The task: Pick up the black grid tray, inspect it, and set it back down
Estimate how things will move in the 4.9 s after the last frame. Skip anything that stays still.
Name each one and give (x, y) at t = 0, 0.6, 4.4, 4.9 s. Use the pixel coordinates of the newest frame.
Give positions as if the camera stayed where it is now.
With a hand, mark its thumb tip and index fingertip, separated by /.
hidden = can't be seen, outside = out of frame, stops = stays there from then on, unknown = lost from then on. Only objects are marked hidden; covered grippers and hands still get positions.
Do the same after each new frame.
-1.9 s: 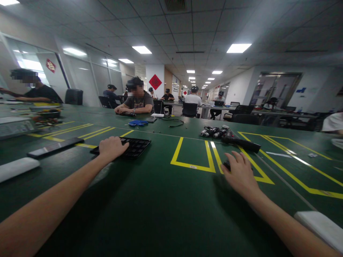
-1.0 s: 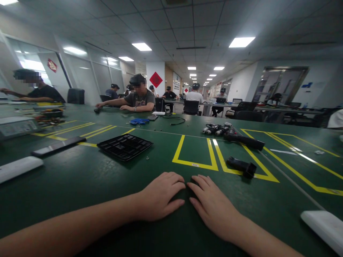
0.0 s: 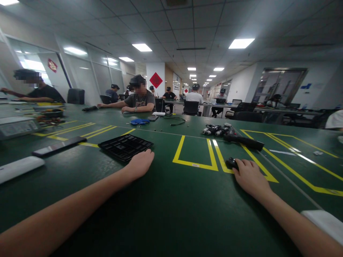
black grid tray: (126, 146) (127, 146) (205, 186) (192, 165)
left hand: (148, 160)/(151, 162) (127, 143)/(120, 146) (185, 175)/(180, 170) (175, 166)/(171, 161)

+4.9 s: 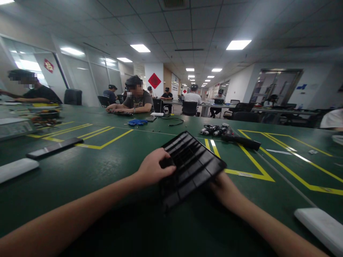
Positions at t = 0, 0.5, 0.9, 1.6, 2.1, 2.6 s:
black grid tray: (188, 166) (147, 154) (124, 147) (124, 147) (124, 147) (127, 148)

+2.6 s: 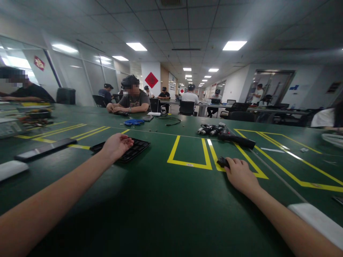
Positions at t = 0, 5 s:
black grid tray: (122, 148) (193, 185)
left hand: (127, 138)/(129, 139) (176, 181)/(172, 172)

